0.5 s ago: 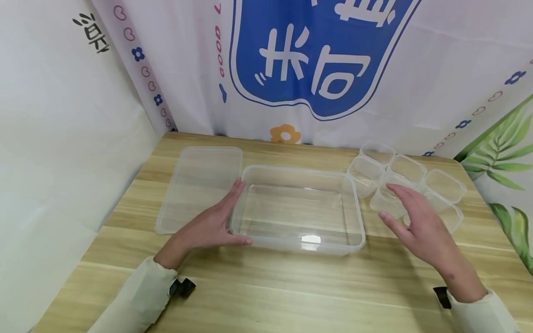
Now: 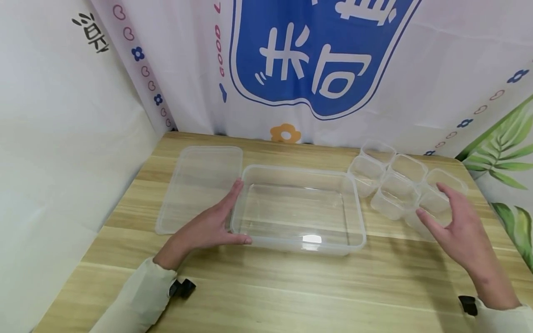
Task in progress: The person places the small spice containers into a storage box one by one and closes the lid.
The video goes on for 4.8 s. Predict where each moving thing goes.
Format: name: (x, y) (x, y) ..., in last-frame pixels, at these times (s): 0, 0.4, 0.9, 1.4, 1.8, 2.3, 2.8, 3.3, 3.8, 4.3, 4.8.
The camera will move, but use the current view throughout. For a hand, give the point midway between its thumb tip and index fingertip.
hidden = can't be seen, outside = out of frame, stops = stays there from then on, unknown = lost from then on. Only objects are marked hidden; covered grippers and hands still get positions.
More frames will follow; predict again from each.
small clear plastic container: (431, 213) (431, 213) (436, 215) (435, 216) (437, 216) (447, 202) (421, 187) (354, 177) (315, 181) (280, 186) (267, 184)
right hand: (420, 195) (436, 202) (439, 209) (433, 212) (432, 212) (450, 199) (419, 182) (348, 173) (309, 178) (277, 182) (265, 184)

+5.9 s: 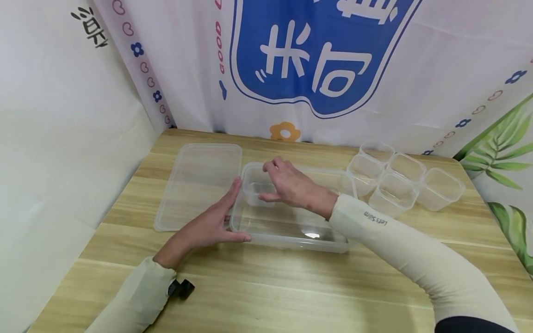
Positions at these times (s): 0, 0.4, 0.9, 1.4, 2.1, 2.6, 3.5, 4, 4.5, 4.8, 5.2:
right hand: (255, 184) (255, 185) (255, 185) (260, 181) (306, 184) (354, 186) (405, 187) (396, 190) (395, 193) (396, 192) (400, 188)

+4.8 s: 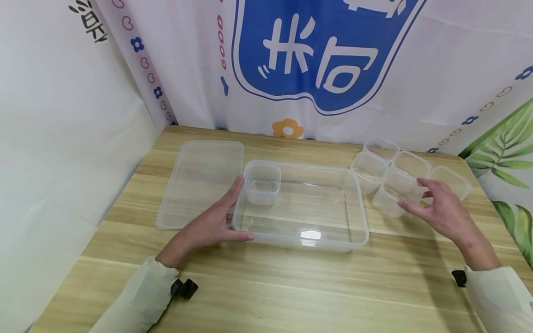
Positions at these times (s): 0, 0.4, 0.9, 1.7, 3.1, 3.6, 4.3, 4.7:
small clear plastic container: (398, 192) (400, 190) (404, 178) (366, 166) (305, 186) (300, 187) stops
right hand: (401, 191) (404, 187) (403, 175) (370, 163) (302, 182) (297, 184) (296, 188) (297, 190)

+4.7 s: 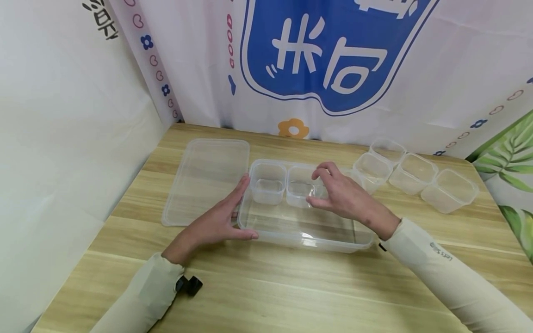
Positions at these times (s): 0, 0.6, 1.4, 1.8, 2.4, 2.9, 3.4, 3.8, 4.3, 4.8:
right hand: (302, 190) (302, 189) (304, 184) (320, 175) (359, 164) (403, 160) (433, 164) (448, 172) (453, 180) (453, 183)

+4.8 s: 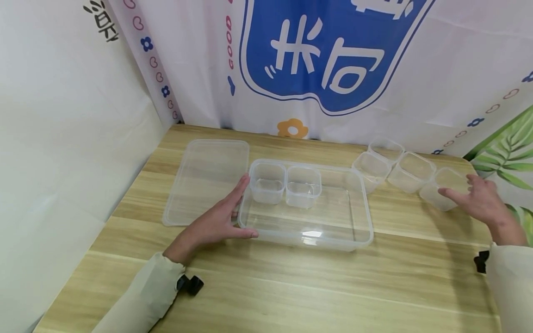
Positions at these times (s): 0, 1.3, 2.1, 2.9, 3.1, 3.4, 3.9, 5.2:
small clear plastic container: (445, 190) (455, 188) (447, 182) (396, 172) (386, 170) (370, 171) (352, 178) (341, 187)
right hand: (451, 181) (458, 181) (444, 176) (393, 169) (383, 167) (366, 169) (347, 174) (334, 184)

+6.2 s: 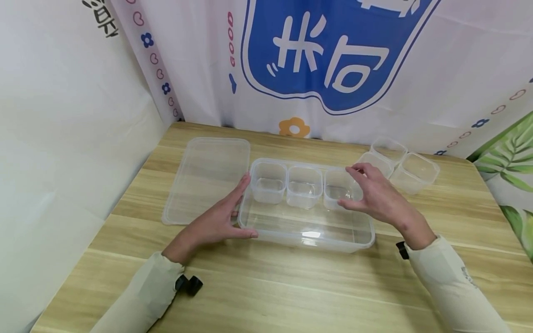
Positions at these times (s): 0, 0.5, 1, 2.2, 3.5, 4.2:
right hand: (335, 186) (335, 185) (335, 187) (345, 175) (416, 163) (417, 166)

